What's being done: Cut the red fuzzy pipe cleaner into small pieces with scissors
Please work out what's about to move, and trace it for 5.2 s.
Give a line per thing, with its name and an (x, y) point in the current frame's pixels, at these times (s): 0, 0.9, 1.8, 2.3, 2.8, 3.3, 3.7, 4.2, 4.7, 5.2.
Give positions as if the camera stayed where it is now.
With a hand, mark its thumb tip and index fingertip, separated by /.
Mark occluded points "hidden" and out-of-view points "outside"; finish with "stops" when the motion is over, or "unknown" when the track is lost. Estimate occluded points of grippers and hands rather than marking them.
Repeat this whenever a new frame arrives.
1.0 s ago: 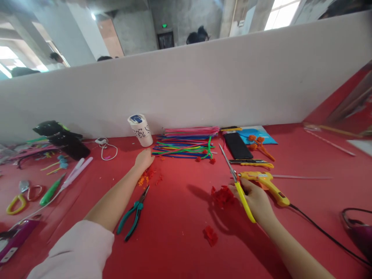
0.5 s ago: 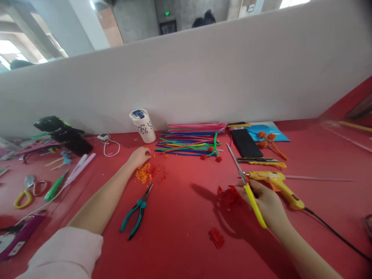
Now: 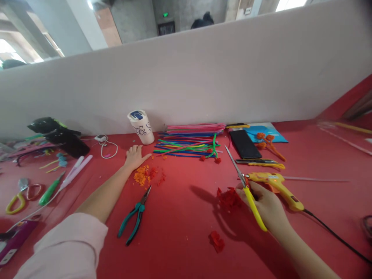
short red fuzzy pipe cleaner piece: (215, 239) (215, 239) (215, 239) (215, 239) (215, 239) (215, 239) (215, 239) (215, 239) (209, 228) (203, 218)
left hand: (151, 156)/(143, 147) (179, 156)/(179, 150) (175, 153)/(166, 146) (178, 155)/(178, 150) (179, 161)/(181, 155) (160, 170)/(160, 169) (176, 169)/(172, 157) (164, 163)/(169, 159) (232, 256)/(230, 235) (200, 226)/(210, 221)

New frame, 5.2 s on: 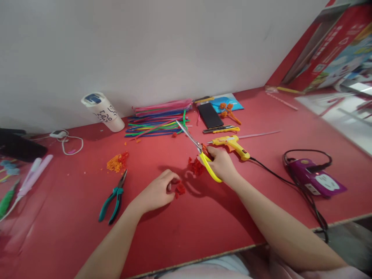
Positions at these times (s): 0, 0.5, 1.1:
yellow-handled scissors: (201, 153) (200, 154) (187, 163)
short red fuzzy pipe cleaner piece: (175, 183) (171, 172) (178, 172)
left hand: (172, 190)/(180, 183) (176, 173)/(175, 175) (176, 172)/(174, 172)
right hand: (201, 158)/(209, 160) (195, 160)/(203, 162) (184, 172)/(185, 172)

